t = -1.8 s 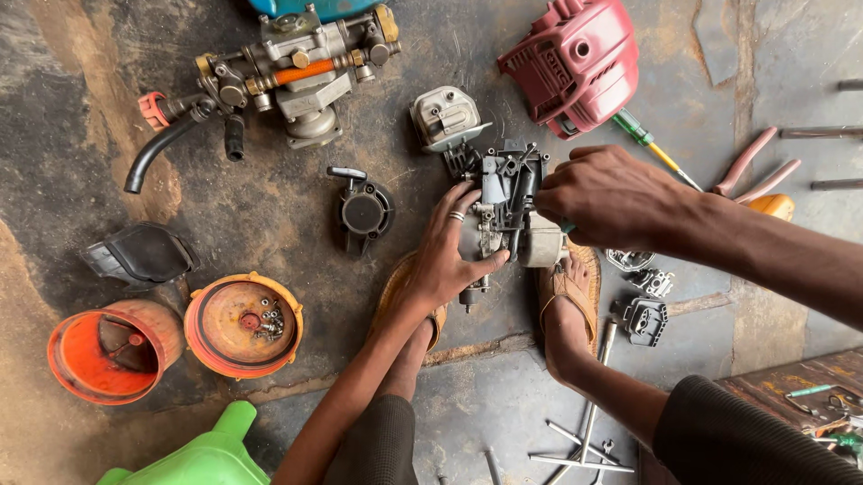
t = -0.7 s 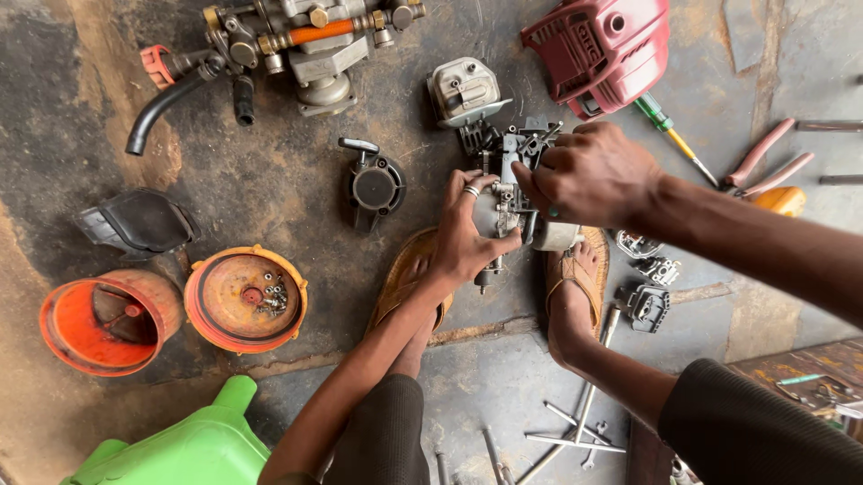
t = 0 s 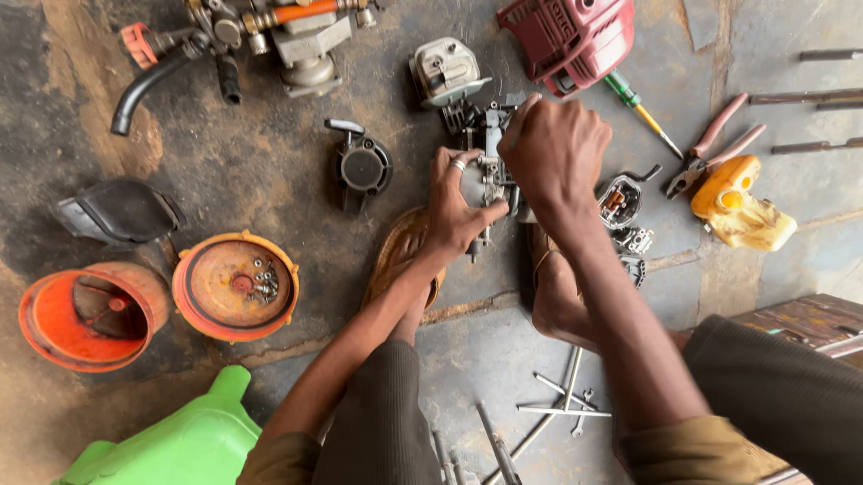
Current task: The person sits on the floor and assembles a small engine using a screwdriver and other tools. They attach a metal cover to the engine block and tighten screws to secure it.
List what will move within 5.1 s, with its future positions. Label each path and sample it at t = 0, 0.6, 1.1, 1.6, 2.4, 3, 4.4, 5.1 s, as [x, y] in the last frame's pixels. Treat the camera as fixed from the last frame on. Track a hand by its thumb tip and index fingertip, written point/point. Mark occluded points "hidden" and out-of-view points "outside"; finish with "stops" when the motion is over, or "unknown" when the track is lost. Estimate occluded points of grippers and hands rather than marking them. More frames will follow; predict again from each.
teal T-handle wrench: [533, 162] [526, 151] [535, 90] [537, 93] [504, 94] [517, 91] hidden outside
right hand: [530, 113]/[538, 149] [568, 140]/[569, 152] [557, 89]/[548, 90] [547, 87]/[523, 75] [546, 224]/[567, 211] [545, 229]/[564, 218] [501, 43]/[507, 32] [582, 37]/[582, 14]

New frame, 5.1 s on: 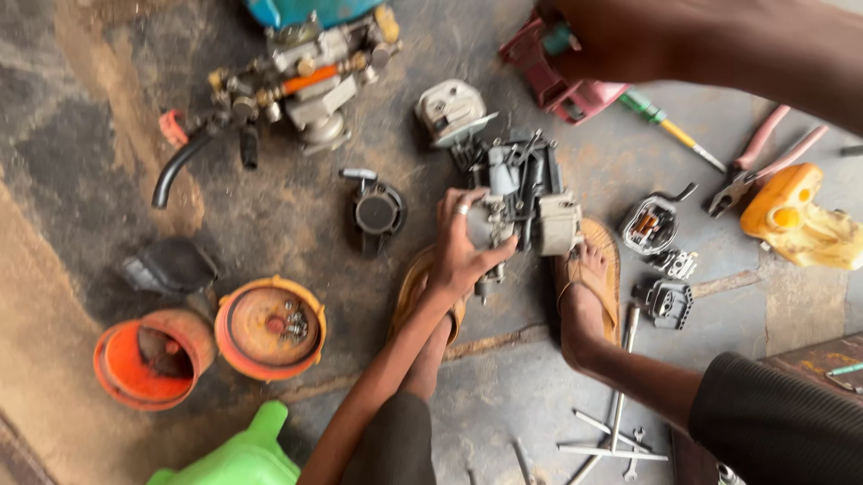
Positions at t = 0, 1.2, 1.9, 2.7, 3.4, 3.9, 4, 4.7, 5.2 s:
teal T-handle wrench: [557, 40] [618, 182] stops
small metal carburetor: [674, 264] [674, 264] [674, 264] [678, 227] [544, 125] [547, 127] [547, 125] [534, 117] [529, 117]
left hand: [515, 241]/[489, 191] [428, 271]/[426, 272] [419, 274]/[416, 266] [496, 256]/[494, 241] [526, 141]/[522, 113] [516, 142]/[529, 117] [517, 142]/[530, 117] [513, 131]/[512, 121] [510, 132]/[507, 125]
right hand: [576, 88]/[575, 65] [654, 181]/[656, 162] [683, 279]/[704, 249] [705, 230]/[676, 214] [554, 140]/[546, 103] [557, 146]/[551, 106] [555, 144]/[550, 105] [548, 134]/[546, 93] [551, 121]/[545, 101]

